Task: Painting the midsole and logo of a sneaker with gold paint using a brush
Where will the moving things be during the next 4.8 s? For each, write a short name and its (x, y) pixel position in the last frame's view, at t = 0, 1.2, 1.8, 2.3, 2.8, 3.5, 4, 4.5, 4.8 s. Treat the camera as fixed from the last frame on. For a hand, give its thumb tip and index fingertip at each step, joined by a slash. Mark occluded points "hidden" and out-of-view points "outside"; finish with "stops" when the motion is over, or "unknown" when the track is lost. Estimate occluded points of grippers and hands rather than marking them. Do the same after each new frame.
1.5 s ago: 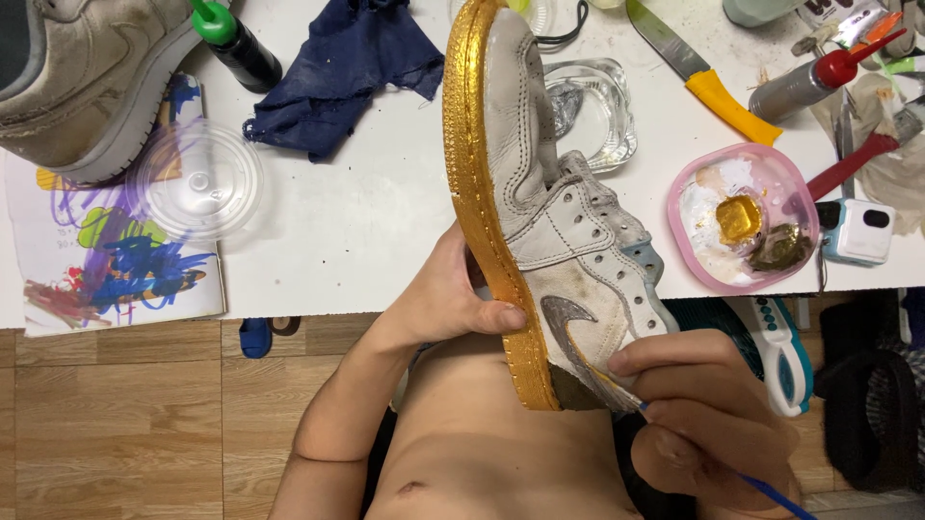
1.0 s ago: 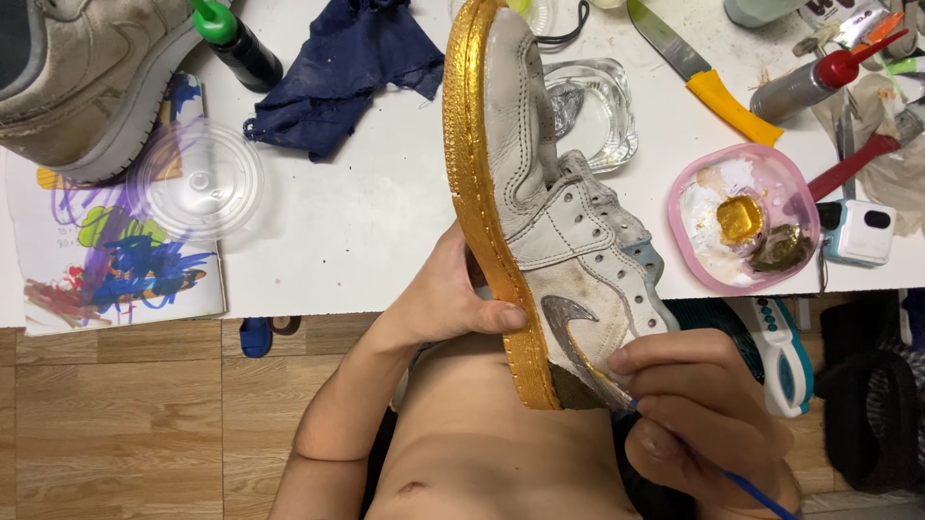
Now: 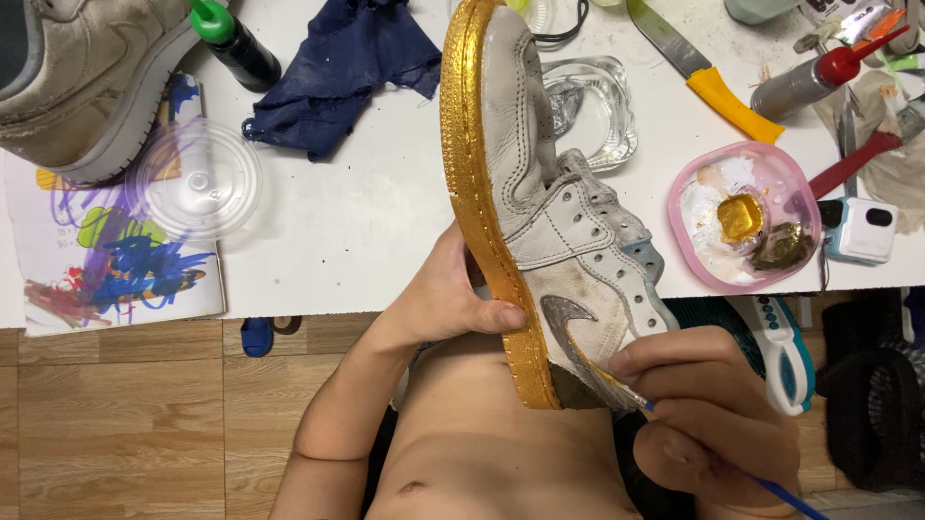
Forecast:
thin blue paintbrush: (697, 441) (693, 445) (699, 446) (687, 449) (681, 446) stops
right hand: (658, 424)/(654, 419) (642, 435)/(649, 424) (651, 420)/(656, 427) (630, 421)/(651, 433) (632, 425)/(643, 427) (626, 428)/(652, 424) (631, 430)/(651, 420) (623, 424)/(648, 426) (624, 420)/(644, 424)

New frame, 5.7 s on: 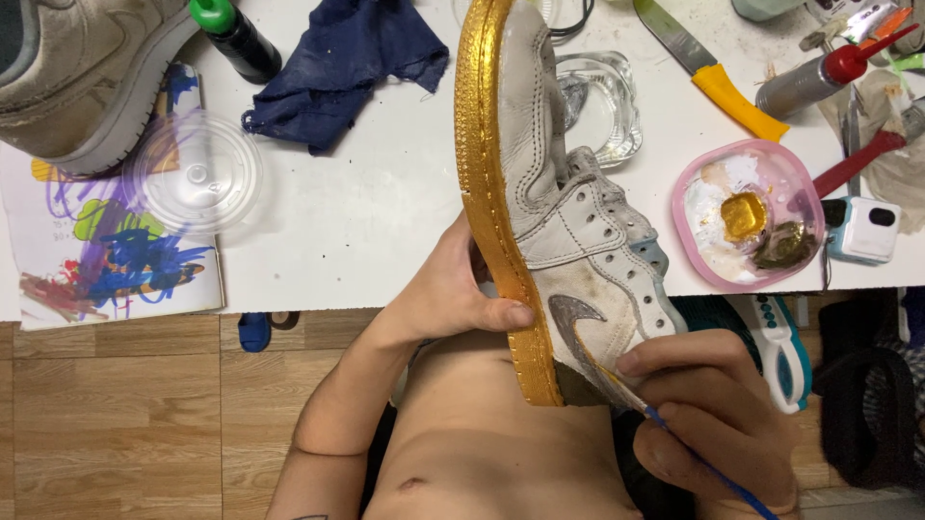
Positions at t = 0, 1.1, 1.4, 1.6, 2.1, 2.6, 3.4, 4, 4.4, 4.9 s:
white sneaker with gold sole: (548, 227) (547, 225) (549, 226) (548, 225) (548, 225) (548, 225) (550, 226) (464, 181) (419, 200) (410, 173)
thin blue paintbrush: (691, 451) (685, 447) (691, 450) (688, 444) (688, 446) (690, 447) (752, 456) (898, 369) (912, 350) (910, 334)
left hand: (527, 314)/(532, 194) (530, 312)/(532, 192) (529, 314)/(534, 193) (530, 313)/(532, 194) (529, 314)/(533, 188) (529, 313)/(531, 190) (530, 314)/(535, 193) (488, 254)/(471, 186) (485, 253)/(464, 198) (445, 244)/(421, 171)
right hand: (638, 434)/(659, 430) (631, 426)/(659, 419) (634, 426)/(666, 431) (627, 414)/(657, 423) (634, 424)/(647, 419) (632, 415)/(660, 426) (691, 434)/(687, 439) outside/(876, 351) (916, 359)/(912, 331) (915, 338)/(912, 319)

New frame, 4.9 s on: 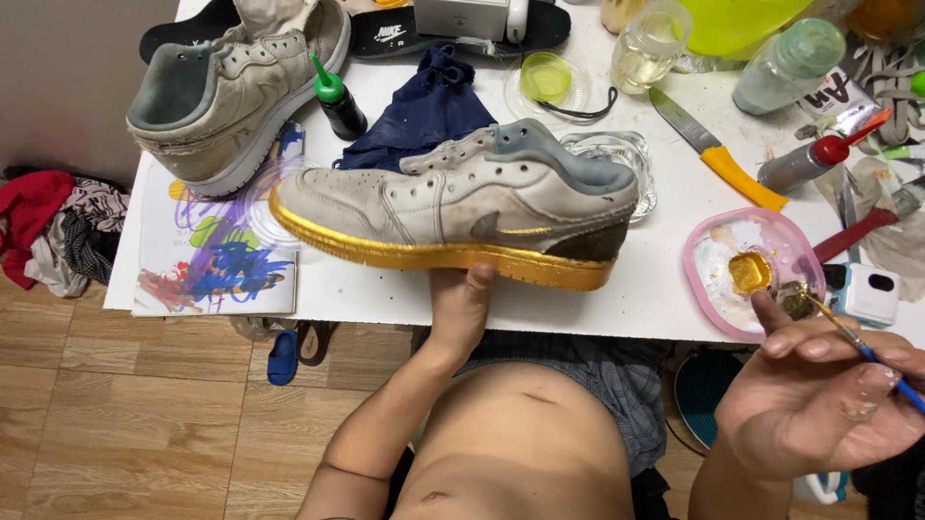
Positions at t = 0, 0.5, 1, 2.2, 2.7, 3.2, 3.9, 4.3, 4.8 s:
white sneaker with gold sole: (462, 211) (443, 194) (443, 229) (509, 216) (532, 224) (531, 221) (554, 233) (556, 235) (562, 237)
thin blue paintbrush: (876, 361) (876, 356) (888, 355) (906, 314) (916, 301) (874, 267) (863, 367) (712, 435) (686, 433)
left hand: (487, 265)/(469, 212) (469, 238)/(432, 202) (513, 265)/(496, 237) (470, 268)/(500, 205) (507, 279)/(540, 234) (512, 275)/(535, 211) (519, 278)/(529, 202) stops
right hand: (880, 364)/(877, 349) (915, 378)/(880, 355) outside/(886, 353) (916, 298)/(913, 303) (812, 266)/(803, 273) (787, 257)/(788, 269) (898, 377)/(857, 364) (686, 417)/(659, 413) (642, 413)/(642, 395)

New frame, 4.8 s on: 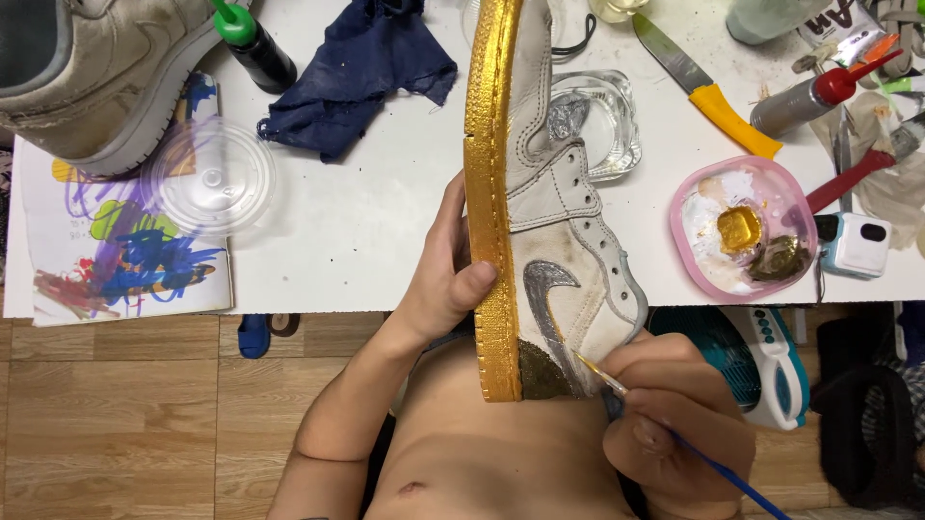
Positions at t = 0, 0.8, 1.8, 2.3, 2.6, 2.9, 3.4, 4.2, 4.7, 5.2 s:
thin blue paintbrush: (685, 439) (664, 442) (692, 439) (725, 442) (886, 367) (904, 306) (881, 273) (727, 435) (666, 437) (659, 435)
right hand: (635, 417)/(634, 394) (614, 411)/(613, 388) (630, 405)/(625, 389) (648, 417)/(627, 398) (883, 366)/(809, 330) (823, 265)/(819, 268) (786, 241)/(785, 247) (687, 423)/(681, 404) (632, 425)/(636, 401) (629, 422)/(632, 399)

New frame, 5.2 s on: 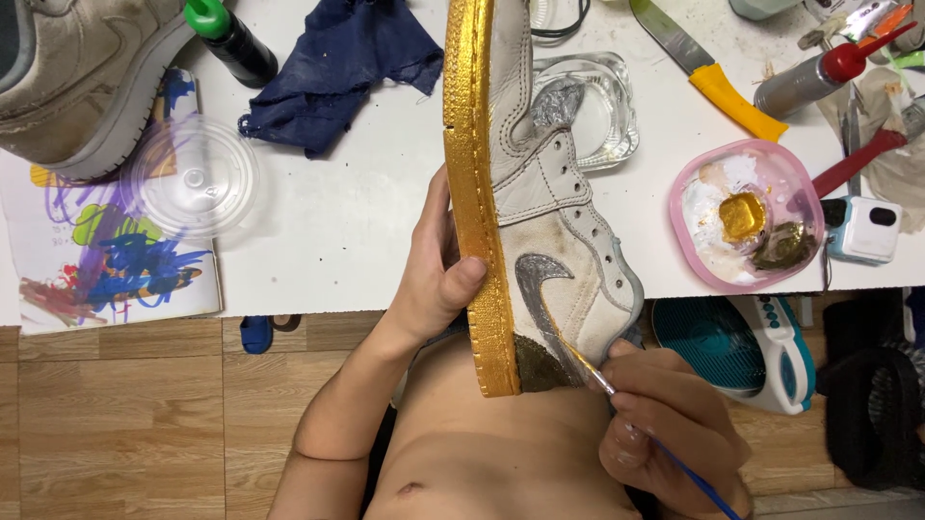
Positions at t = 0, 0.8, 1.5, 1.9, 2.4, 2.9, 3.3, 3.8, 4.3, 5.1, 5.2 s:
thin blue paintbrush: (655, 438) (659, 442) (659, 442) (667, 445) (657, 445) (656, 444) (666, 445) (668, 449) (715, 451) (882, 248) (879, 245)
left hand: (478, 265)/(479, 148) (478, 265)/(479, 148) (477, 263)/(481, 149) (481, 267)/(482, 151) (480, 268)/(482, 149) (480, 268)/(483, 151) (478, 265)/(483, 151) (479, 268)/(482, 149) (473, 259)/(486, 157) stops
right hand: (623, 424)/(627, 400) (627, 421)/(633, 405) (623, 423)/(633, 407) (630, 427)/(637, 413) (624, 431)/(628, 408) (617, 427)/(634, 410) (634, 427)/(640, 415) (628, 423)/(638, 416) (675, 431)/(677, 440) (788, 223)/(787, 221) (787, 223)/(786, 223)

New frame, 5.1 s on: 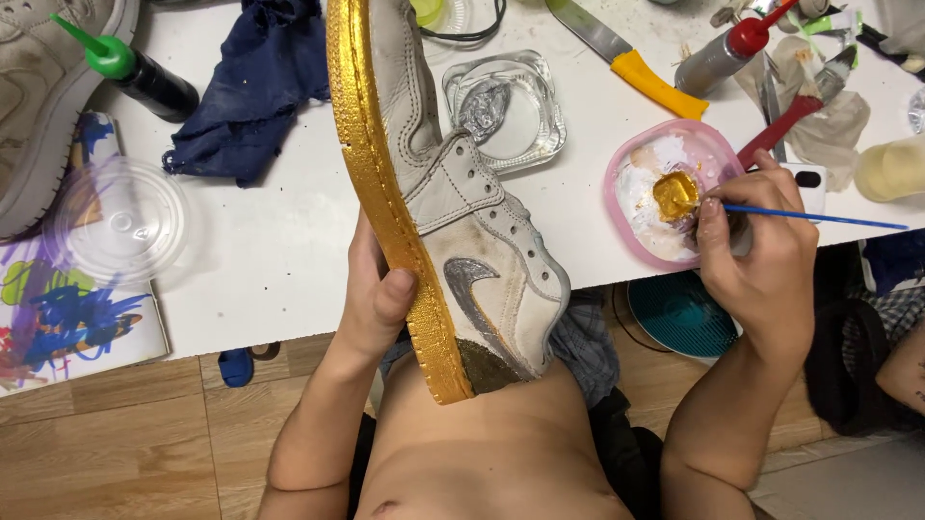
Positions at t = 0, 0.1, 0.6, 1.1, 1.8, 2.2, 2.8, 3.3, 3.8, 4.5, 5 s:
thin blue paintbrush: (798, 215) (795, 213) (806, 277) (645, 438) (598, 439) (598, 439) (598, 441) (603, 441) (601, 443) (603, 443) (596, 447)
right hand: (713, 201)/(713, 199) (711, 201)/(711, 201) (801, 267)/(790, 265) (617, 434)/(605, 417) (569, 435)/(578, 413) (566, 434)/(577, 410) (563, 439)/(577, 416) (574, 431)/(583, 415) (579, 439)/(582, 418) (584, 444)/(586, 421) (575, 440)/(577, 423)

